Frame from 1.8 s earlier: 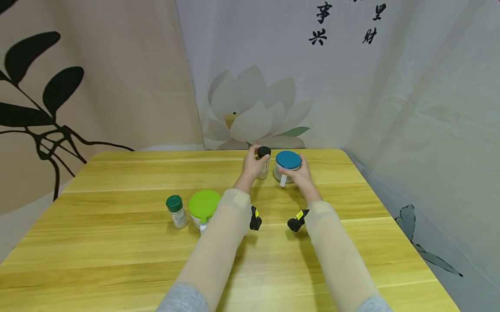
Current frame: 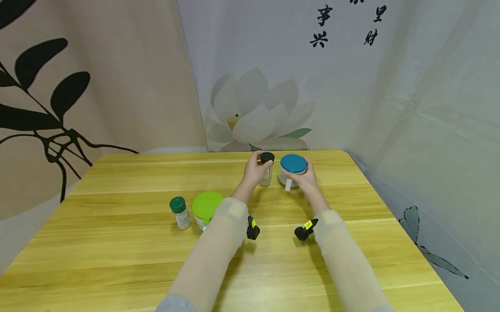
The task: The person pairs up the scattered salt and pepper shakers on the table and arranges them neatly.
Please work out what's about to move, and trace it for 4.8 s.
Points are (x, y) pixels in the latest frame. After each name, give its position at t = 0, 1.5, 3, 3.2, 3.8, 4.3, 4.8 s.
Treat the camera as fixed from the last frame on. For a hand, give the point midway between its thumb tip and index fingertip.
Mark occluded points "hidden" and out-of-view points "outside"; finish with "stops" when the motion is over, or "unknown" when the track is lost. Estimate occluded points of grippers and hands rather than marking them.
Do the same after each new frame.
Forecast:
glass shaker with black cap: (266, 169) (273, 170) (271, 178) (270, 180) (270, 183) (269, 187) (267, 191)
seasoning jar with blue lid: (293, 171) (298, 173) (302, 181) (302, 181) (300, 185) (299, 186) (298, 191)
left hand: (263, 156) (271, 158) (268, 165) (268, 166) (267, 171) (267, 175) (265, 179)
right hand: (290, 164) (295, 166) (300, 174) (299, 175) (298, 178) (297, 181) (296, 185)

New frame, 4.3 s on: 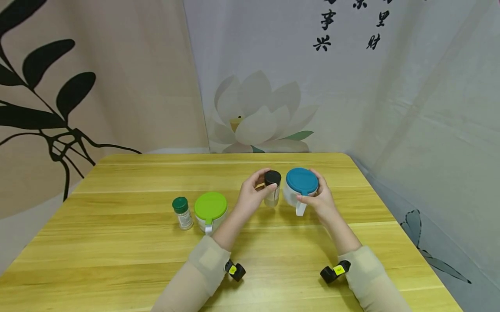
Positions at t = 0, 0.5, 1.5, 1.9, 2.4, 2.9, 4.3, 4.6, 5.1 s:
glass shaker with black cap: (271, 188) (270, 193) (267, 198) (265, 201) (265, 202) stops
seasoning jar with blue lid: (301, 188) (300, 193) (298, 198) (297, 200) (295, 204) (295, 205) stops
left hand: (269, 176) (268, 181) (264, 187) (263, 188) (262, 190) stops
right hand: (299, 182) (298, 187) (296, 191) (295, 194) (294, 198) (293, 199) (294, 202) stops

